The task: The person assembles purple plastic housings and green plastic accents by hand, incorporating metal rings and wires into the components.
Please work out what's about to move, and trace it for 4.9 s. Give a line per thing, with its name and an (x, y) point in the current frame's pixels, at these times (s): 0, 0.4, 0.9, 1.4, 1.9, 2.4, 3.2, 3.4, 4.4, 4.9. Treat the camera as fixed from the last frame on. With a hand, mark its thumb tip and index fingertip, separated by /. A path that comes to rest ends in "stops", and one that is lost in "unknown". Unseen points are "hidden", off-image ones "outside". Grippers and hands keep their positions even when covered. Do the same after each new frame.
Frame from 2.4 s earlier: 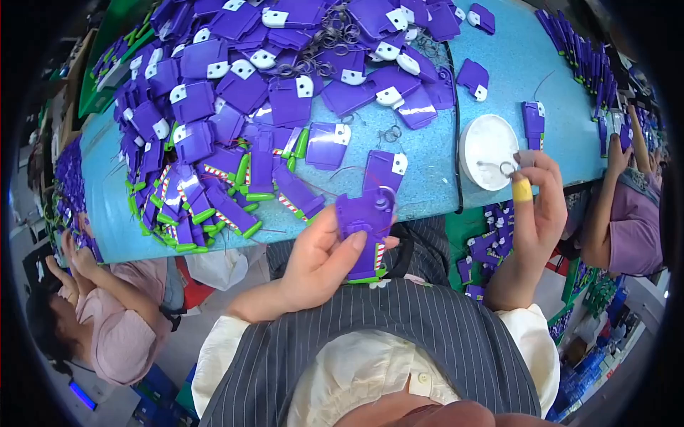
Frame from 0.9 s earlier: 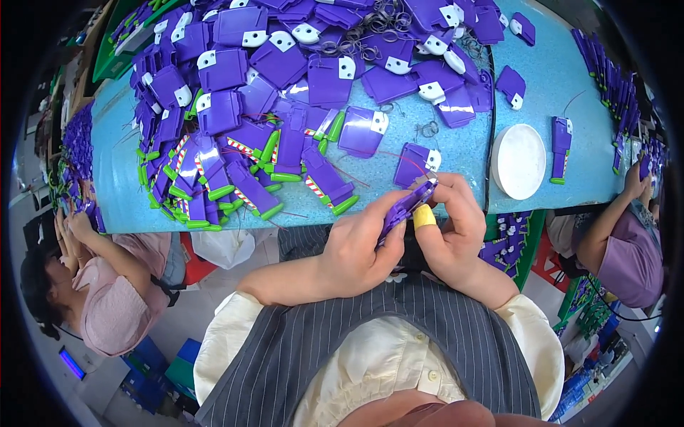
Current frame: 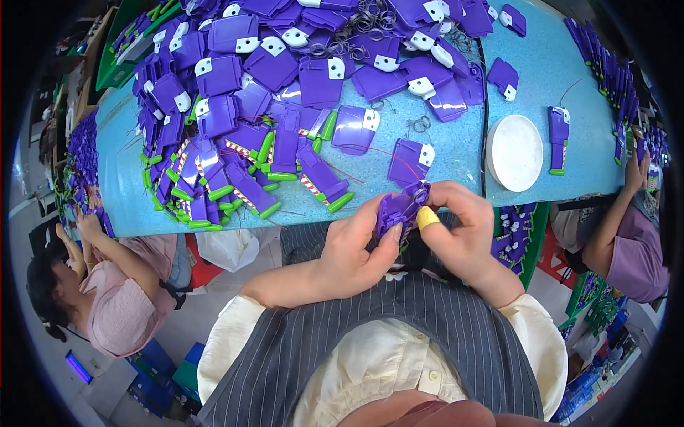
purple housing half: (402, 206) (379, 199) (382, 208) (376, 198) (389, 218) (405, 220) (398, 199) (403, 197) (555, 119) (555, 119)
purple wing with green tip: (393, 235) (383, 250) (382, 263) (387, 249) (394, 268) (399, 268) (420, 220) (423, 220) (558, 153) (558, 153)
metal ring spring: (420, 195) (396, 188) (397, 197) (390, 184) hidden hidden hidden hidden hidden hidden
purple cover with white corner: (410, 162) (410, 162) (445, 232) (400, 270) (395, 218) (409, 220) (399, 197) (404, 194) (556, 118) (556, 118)
purple housing half: hidden hidden hidden hidden hidden hidden hidden hidden (401, 188) (318, 188)
purple cover with white corner: (321, 81) (321, 81) (321, 81) (321, 81) (321, 81) (321, 81) (321, 81) (321, 81) (407, 182) (418, 175)
purple wing with green tip: (324, 179) (324, 179) (324, 179) (324, 179) (324, 179) (324, 179) (324, 179) (324, 179) (324, 179) (363, 172)
left hand: (396, 229)/(396, 194) (380, 225)/(389, 191) (380, 245)/(391, 201) (378, 229)/(377, 184) (391, 252)/(403, 209) (403, 242)/(409, 219) (394, 209)/(397, 193) (400, 210)/(402, 192) (411, 198)/(395, 167) (307, 202)/(307, 176)
right hand: (426, 217)/(425, 195) (421, 202)/(426, 177) (448, 237)/(467, 215) (405, 274)/(417, 252) (405, 220)/(397, 193) (419, 219)/(426, 205) (416, 232)/(420, 219) (418, 223)/(420, 213) (417, 231)/(421, 154) (405, 202)/(432, 144)

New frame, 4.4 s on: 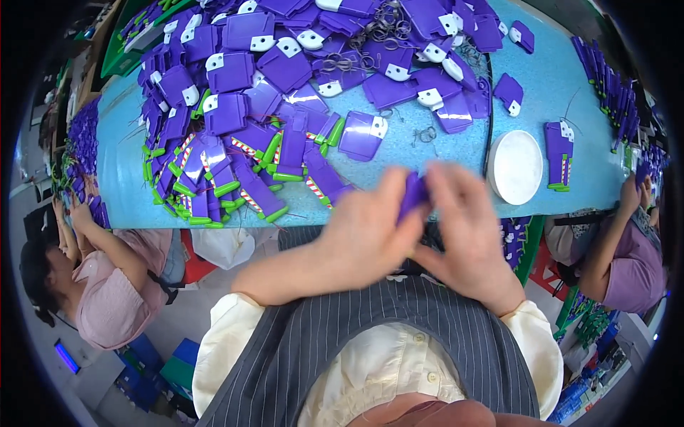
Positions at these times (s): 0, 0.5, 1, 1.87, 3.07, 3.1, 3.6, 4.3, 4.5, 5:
purple housing half: (409, 196) (327, 191) (326, 181) (364, 185) (404, 245) (400, 246) (376, 196) (327, 187) (336, 187) (376, 191)
purple cover with white corner: (416, 191) (423, 184) (424, 182) (427, 177) stops
purple wing with green tip: (326, 177) (369, 176) (420, 175) (361, 228) (380, 246) (374, 251) (352, 217) (348, 227) (363, 233) (394, 233)
metal ring spring: hidden hidden hidden hidden hidden hidden hidden hidden (416, 130) (515, 182)
purple housing with white corner: (362, 136) (362, 136) (362, 136) (362, 136) (362, 136) (362, 136) (362, 136) (362, 136) (379, 144) (393, 129)
left hand: (419, 207)/(405, 175) (315, 204)/(316, 178) (307, 180)/(315, 167) (372, 207)/(382, 182) (384, 244)/(395, 218) (385, 249)/(396, 222) (371, 211)/(368, 183) (329, 204)/(333, 170) (342, 205)/(345, 171) (377, 212)/(385, 178)
right hand: (420, 239)/(432, 165) (409, 210)/(441, 156) (435, 199)/(429, 183) (420, 189)/(418, 167) (436, 156)/(434, 151) (447, 133)/(445, 130) (396, 202)/(388, 177) (400, 125)/(417, 115) (404, 131)/(414, 125) (528, 197)/(531, 189)

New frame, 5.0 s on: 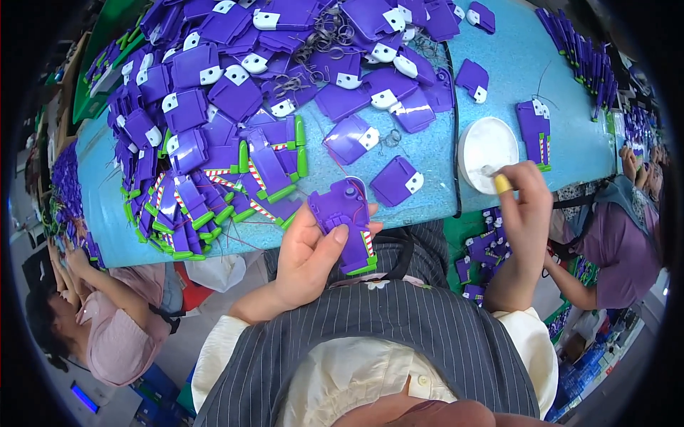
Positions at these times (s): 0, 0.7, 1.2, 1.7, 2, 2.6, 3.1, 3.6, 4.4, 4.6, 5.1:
purple housing half: (340, 206) (374, 223) (391, 245) (349, 230) (364, 237) (358, 230) (354, 235) (365, 238) (317, 206) (328, 216) (354, 236)
purple cover with white corner: (397, 180) (397, 180) (397, 180) (397, 180) (397, 180) (395, 190) (362, 235) (370, 238) (317, 203) (328, 213) (354, 233)
purple wing with green tip: (356, 251) (370, 274) (376, 277) (356, 278) (360, 277) (362, 281) (359, 282) (367, 289) (356, 232) (363, 237) (376, 246)
metal ring spring: (488, 171) (405, 218) (410, 244) (366, 217) (387, 228) (372, 218) hidden hidden hidden hidden hidden
left hand: (343, 228)/(348, 191) (375, 248)/(388, 208) (380, 269)/(391, 247) (352, 252)/(363, 219) (364, 257)/(378, 226) (361, 252)/(371, 219) (371, 266)/(376, 227) (378, 266)/(386, 228) (324, 218)/(327, 197) (335, 229)/(338, 208) (358, 242)/(354, 218)
right hand: (504, 184)/(506, 176) (421, 226)/(417, 221) (428, 236)/(433, 220) (402, 192)/(421, 158) (393, 231)/(381, 202) (405, 193)/(419, 171) (384, 234)/(367, 209) (390, 243)/(381, 209) (385, 251)/(391, 233) (384, 250)/(384, 240) (380, 247)/(380, 233)

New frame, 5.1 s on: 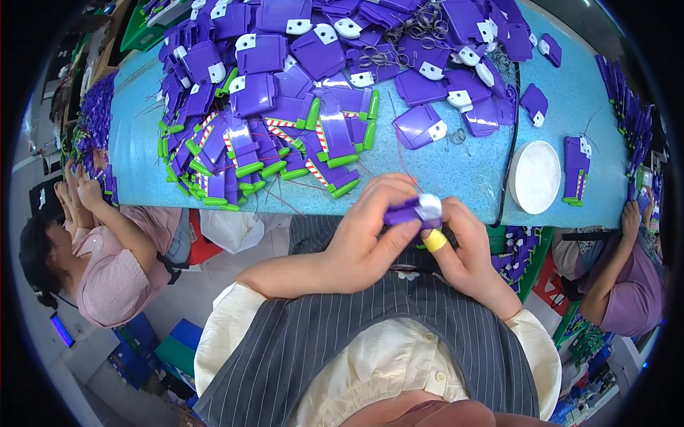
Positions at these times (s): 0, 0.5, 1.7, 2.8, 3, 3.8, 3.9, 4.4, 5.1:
purple housing half: (413, 215) (574, 148) (568, 146) stops
purple cover with white corner: (415, 211) (575, 147) (569, 145) stops
purple wing with green tip: (430, 230) (574, 179) stops
purple housing half: hidden hidden (299, 168) (384, 183) (391, 195) (380, 182) (378, 177) (376, 176) (348, 169)
purple cover with white corner: (252, 94) (250, 93) hidden (440, 175) stops
purple wing with green tip: (336, 133) (336, 133) (375, 140) (381, 233) (388, 238) (374, 239) (376, 230) (388, 221) (363, 217)
left hand: (413, 222)/(411, 199) (271, 107)/(227, 86) (289, 163)/(303, 147) (382, 206)/(391, 172) (388, 216)/(398, 189) (384, 216)/(403, 194) (378, 195)/(384, 167) (379, 197)/(381, 164) (351, 186)/(362, 160)
right hand: (424, 234)/(427, 221) (578, 164)/(587, 151) (388, 182)/(390, 164) (424, 198)/(429, 179) (421, 203)/(430, 182) (452, 144)/(450, 129) (409, 202)/(407, 163) (400, 193)/(395, 169) (485, 91)/(487, 74)

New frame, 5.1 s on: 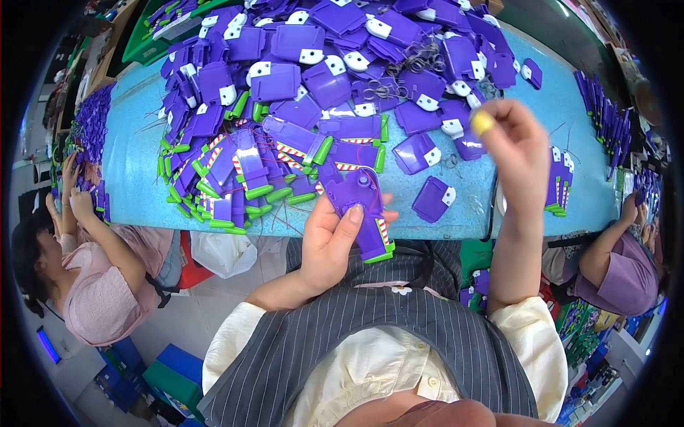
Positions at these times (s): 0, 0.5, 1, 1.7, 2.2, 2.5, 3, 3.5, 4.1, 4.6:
purple housing half: (354, 193) (393, 214) (430, 211) (439, 241) (401, 208) (395, 222) (411, 245) (421, 236) (398, 208) (411, 225)
purple cover with white corner: (434, 199) (434, 199) (434, 199) (434, 199) (434, 199) (434, 199) (420, 247) (426, 236) (401, 205) (414, 222)
purple wing with green tip: (373, 238) (400, 258) (421, 261) (415, 286) (405, 256) (398, 270) (404, 289) (408, 279) (426, 239) (429, 243)
metal ring spring: hidden (525, 185) (462, 218) (459, 240) (416, 197) (407, 210) hidden hidden hidden hidden
left hand: (358, 209)/(366, 185) (393, 232)/(402, 202) (426, 240)/(440, 207) (429, 262)/(448, 242) (403, 233)/(409, 198) (393, 240)/(407, 216) (410, 274)/(424, 240) (414, 252)/(424, 235) (402, 222)/(406, 204) (415, 236)/(416, 221)
right hand: (478, 120)/(480, 104) (537, 195)/(539, 186) (469, 227)/(470, 219) (495, 235)/(477, 227) (402, 266)/(411, 217) (451, 211)/(463, 183) (434, 248)/(427, 222) (438, 228)/(446, 208) (435, 250)/(445, 235) (424, 249)/(425, 238)

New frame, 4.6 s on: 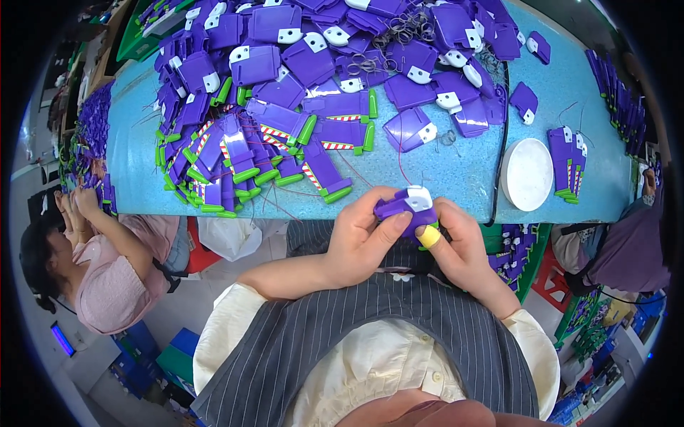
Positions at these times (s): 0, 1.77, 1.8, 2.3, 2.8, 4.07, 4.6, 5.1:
purple housing half: hidden (307, 175) (305, 172) (352, 171) (355, 178) (381, 199) (409, 237) (323, 186)
purple wing with green tip: (343, 135) (342, 141) (362, 141) (356, 219) (350, 225) (368, 224) (349, 223) (330, 222)
left hand: (406, 219)/(409, 202) (301, 175)/(311, 156) (300, 174)/(310, 155) (343, 175)/(365, 162) (361, 191)/(376, 176) (377, 220)/(380, 189) (387, 247)/(408, 224) (328, 208)/(336, 173)
right hand: (418, 233)/(420, 220) (366, 160)/(369, 135) (371, 165)/(372, 142) (393, 249)/(387, 205) (410, 171)/(407, 154) (404, 196)/(418, 187) (422, 175)/(413, 166) (391, 74)/(396, 70)

